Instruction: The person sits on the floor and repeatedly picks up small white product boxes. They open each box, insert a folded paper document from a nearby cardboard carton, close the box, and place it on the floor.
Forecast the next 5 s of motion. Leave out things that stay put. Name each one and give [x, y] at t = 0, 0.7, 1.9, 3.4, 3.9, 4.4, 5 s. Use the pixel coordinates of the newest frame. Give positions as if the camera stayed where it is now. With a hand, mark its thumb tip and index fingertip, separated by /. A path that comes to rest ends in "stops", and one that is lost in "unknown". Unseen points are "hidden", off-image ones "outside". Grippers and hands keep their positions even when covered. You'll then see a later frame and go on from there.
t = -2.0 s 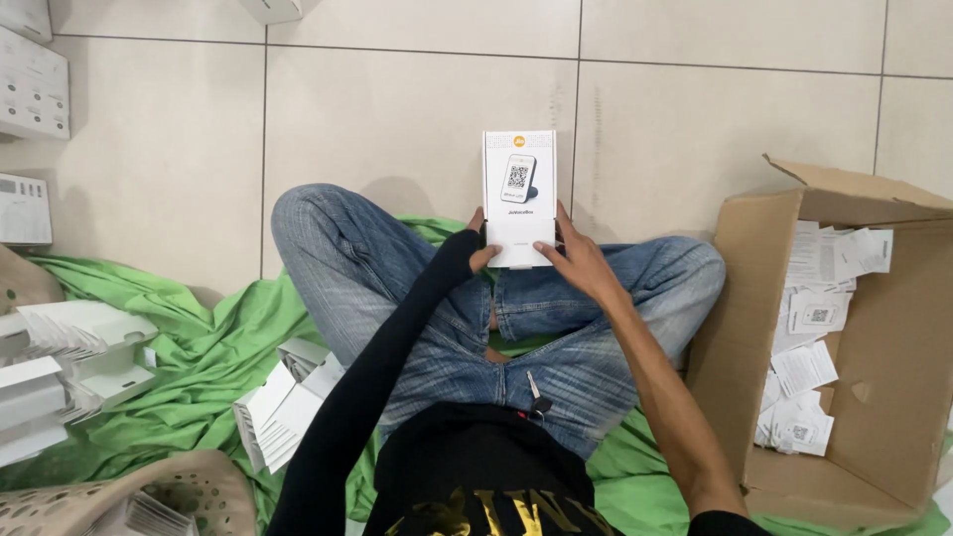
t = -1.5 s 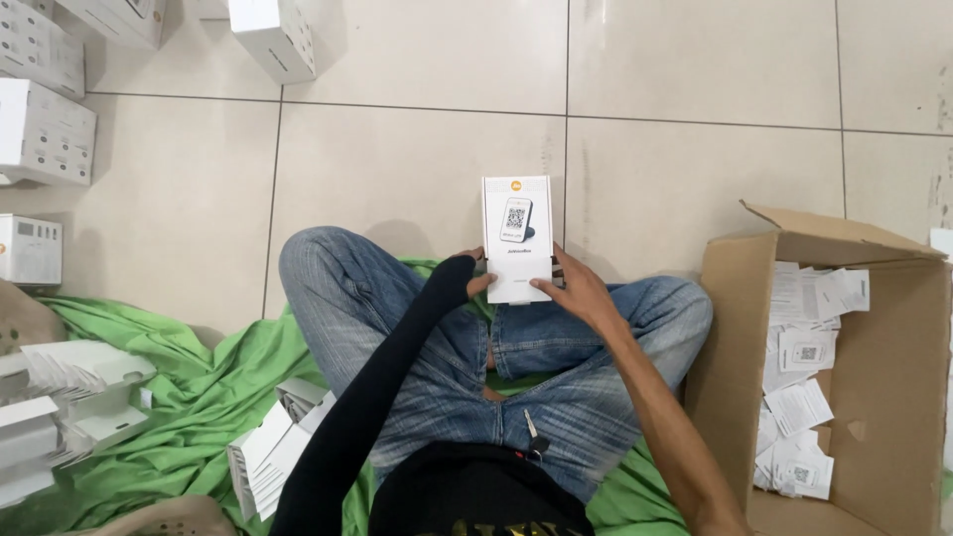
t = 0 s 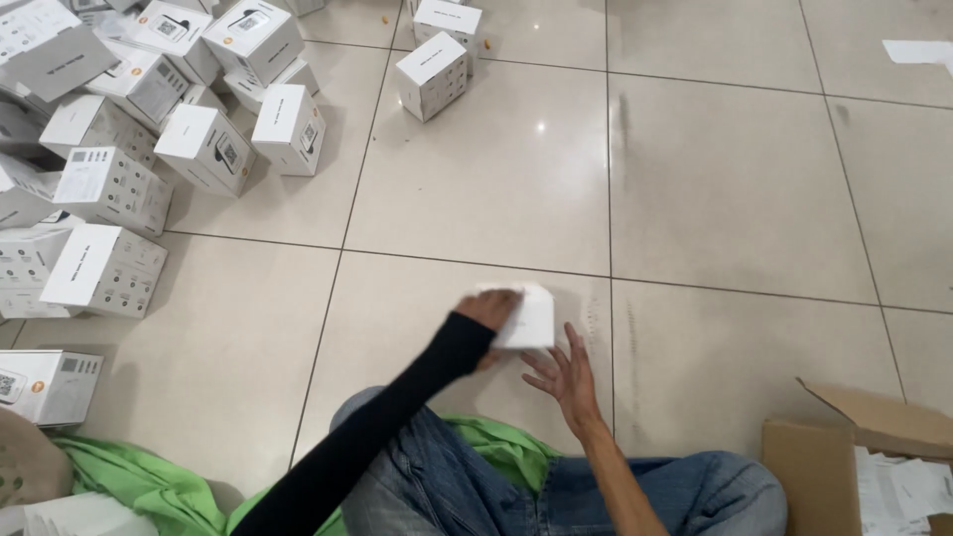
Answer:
small white product box: [520, 317] [553, 380] [521, 357] stops
white folded paper leaflets: hidden hidden hidden [832, 509] [812, 477] [816, 512] [616, 464]
left hand: [495, 354]/[514, 292] [559, 460]/[568, 441] [714, 456]/[747, 407] [896, 528]/[888, 512] [895, 514]/[880, 491] [896, 522]/[880, 516] [662, 470]/[655, 457]
right hand: [572, 341]/[561, 322] [621, 432]/[604, 398] [865, 483]/[883, 467] outside outside/[887, 521] outside [802, 535]/[804, 505]

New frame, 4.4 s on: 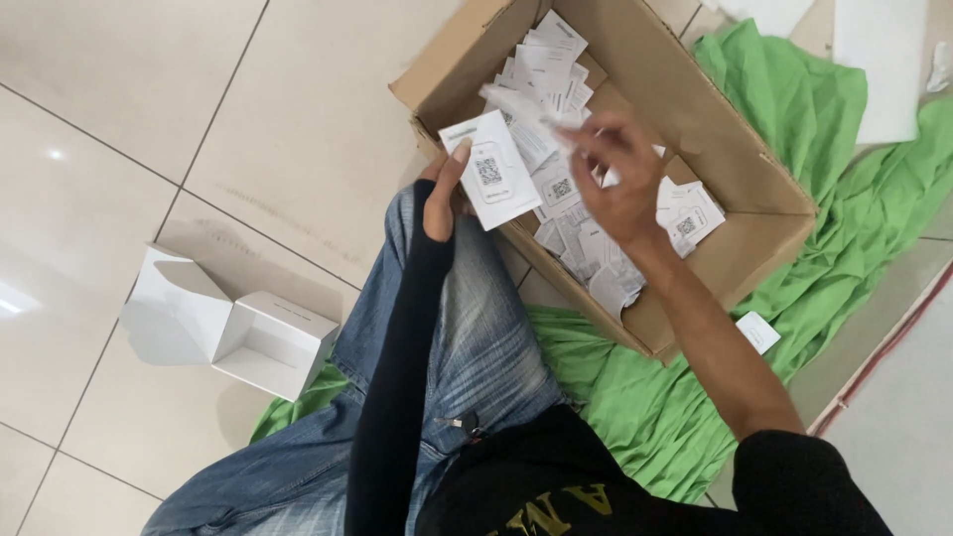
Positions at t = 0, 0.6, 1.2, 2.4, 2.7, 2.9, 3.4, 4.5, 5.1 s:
white folded paper leaflets: [490, 170] [397, 300] [375, 342] [299, 334] stops
white cardboard tray insert with cutout: hidden hidden hidden hidden hidden outside outside [412, 419] [322, 313]
left hand: [465, 151]/[477, 145] [383, 293]/[381, 283] [350, 350]/[344, 332] outside outside outside outside [334, 513]/[297, 496] [263, 361]/[245, 353]
right hand: [566, 155]/[562, 141] [508, 191]/[488, 170] [489, 138]/[493, 125] outside outside outside outside [334, 446]/[305, 418] [272, 338]/[253, 338]

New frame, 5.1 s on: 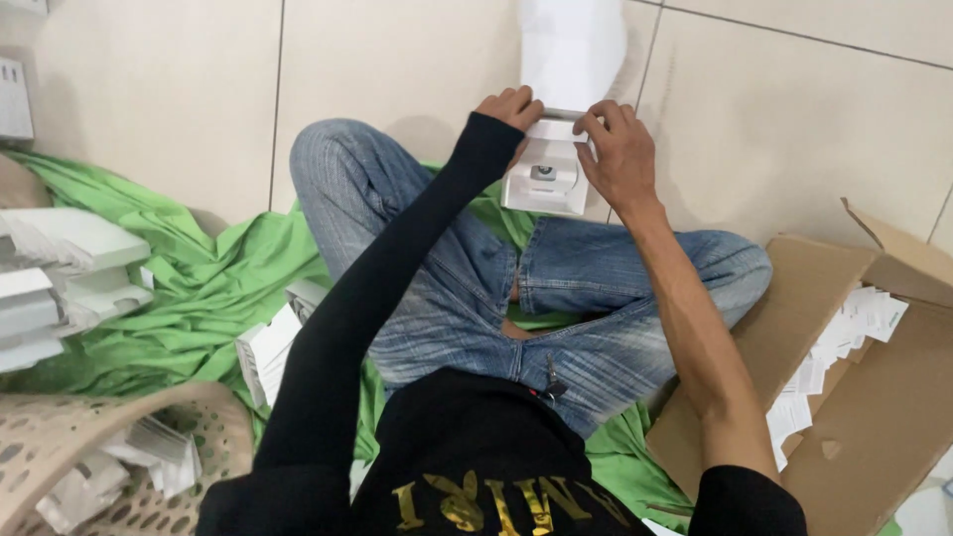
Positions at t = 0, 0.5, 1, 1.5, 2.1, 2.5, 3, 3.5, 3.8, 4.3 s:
small white product box: [548, 156] [548, 156] [548, 156] [548, 156] [548, 156] [548, 156] [548, 156] [560, 103] [568, 112] [556, 159]
white cardboard tray insert with cutout: [546, 159] [538, 119] [538, 119] [538, 119] [538, 119] [538, 119] hidden hidden hidden hidden
white folded cardboard cover insert: [315, 323] [315, 323] [309, 323] [307, 286] [472, 301] [555, 160] [547, 107] [552, 127] hidden hidden
left hand: [525, 140]/[534, 119] [261, 225]/[254, 209] [243, 305]/[241, 289] [260, 330]/[226, 267] [442, 331]/[434, 257] [513, 176]/[516, 102] [523, 129]/[506, 42] [544, 69]/[534, 16] [539, 101]/[535, 50] [503, 155]/[549, 113]
right hand: [577, 152]/[578, 135] [347, 239]/[335, 235] [292, 293]/[275, 280] [312, 257]/[289, 240] [523, 335]/[516, 258] [590, 191]/[605, 117] [573, 125]/[618, 51] [607, 68]/[637, 33] [609, 119]/[620, 68] [637, 187]/[600, 129]

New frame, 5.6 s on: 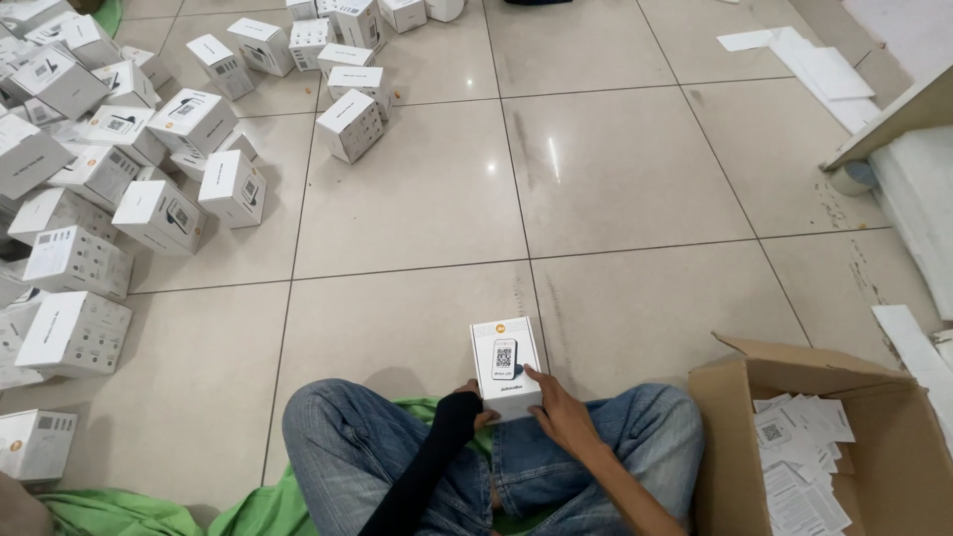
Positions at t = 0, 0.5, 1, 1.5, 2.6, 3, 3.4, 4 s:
small white product box: [506, 368] [516, 380] [566, 10] stops
small white product box: [158, 217] [158, 217] [158, 217] [158, 217] [143, 208] [307, 278] [472, 371] [479, 369]
left hand: [492, 415]/[480, 384] [501, 372]/[475, 387] [502, 372]/[481, 324] [279, 407]/[273, 380] [148, 215]/[95, 202] [306, 325]/[314, 314] [472, 398]/[468, 407] [477, 397]/[482, 341]
right hand: [531, 410]/[528, 365] [534, 374]/[538, 345] [508, 378]/[517, 326] [378, 386]/[365, 367] [261, 366]/[245, 331] [357, 360]/[349, 362] [493, 377]/[505, 353] [523, 414]/[523, 388]

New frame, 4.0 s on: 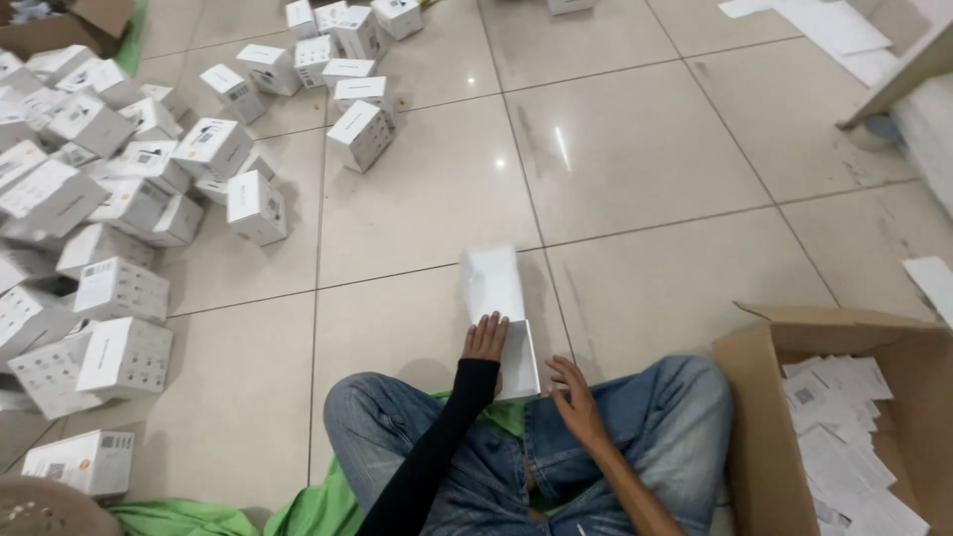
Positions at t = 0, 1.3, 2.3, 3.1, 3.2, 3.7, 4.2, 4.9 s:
small white product box: [506, 348] [461, 347] [461, 347] [461, 347] [461, 347] [461, 347] [466, 336] [463, 345]
white folded paper leaflets: hidden [828, 384] [858, 404] [837, 322] [838, 328] [650, 373] [478, 365] [477, 351]
left hand: [507, 376]/[506, 321] [834, 375]/[804, 369] [816, 380]/[827, 347] [816, 317]/[815, 315] [818, 323]/[822, 318] [638, 374]/[637, 356] [472, 372]/[463, 344] [481, 349]/[463, 336]
right hand: [553, 388]/[551, 363] [870, 418]/[881, 405] [884, 423]/[878, 417] [789, 398]/[793, 390] [733, 389]/[746, 378] [719, 409]/[726, 403] [492, 350]/[500, 318] [489, 355]/[489, 330]

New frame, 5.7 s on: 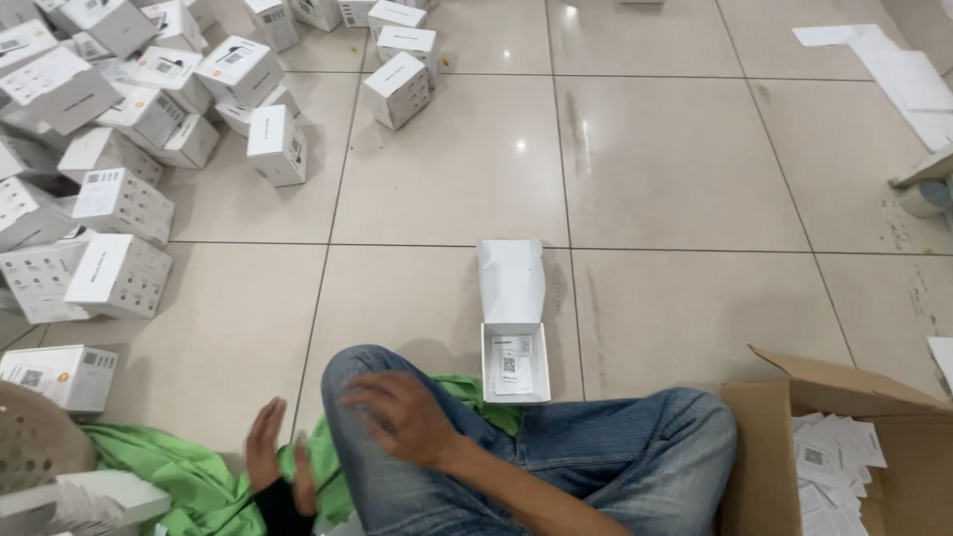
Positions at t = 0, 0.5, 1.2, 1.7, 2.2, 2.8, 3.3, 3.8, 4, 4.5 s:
white cardboard tray insert with cutout: hidden hidden hidden outside [413, 447] [517, 340] [522, 329] [509, 328] [512, 341] [438, 392]
left hand: [299, 434]/[279, 405] outside [228, 510]/[192, 488] outside [373, 436]/[350, 395] [512, 321]/[502, 304] [508, 323]/[504, 307] [491, 324]/[496, 308] [493, 340]/[496, 315] outside
right hand: [364, 421]/[347, 403] outside [237, 461]/[232, 451] [218, 478]/[213, 473] [416, 421]/[400, 395] [553, 320]/[537, 301] [542, 320]/[537, 304] [528, 320]/[524, 316] [526, 334]/[527, 322] outside/[255, 528]

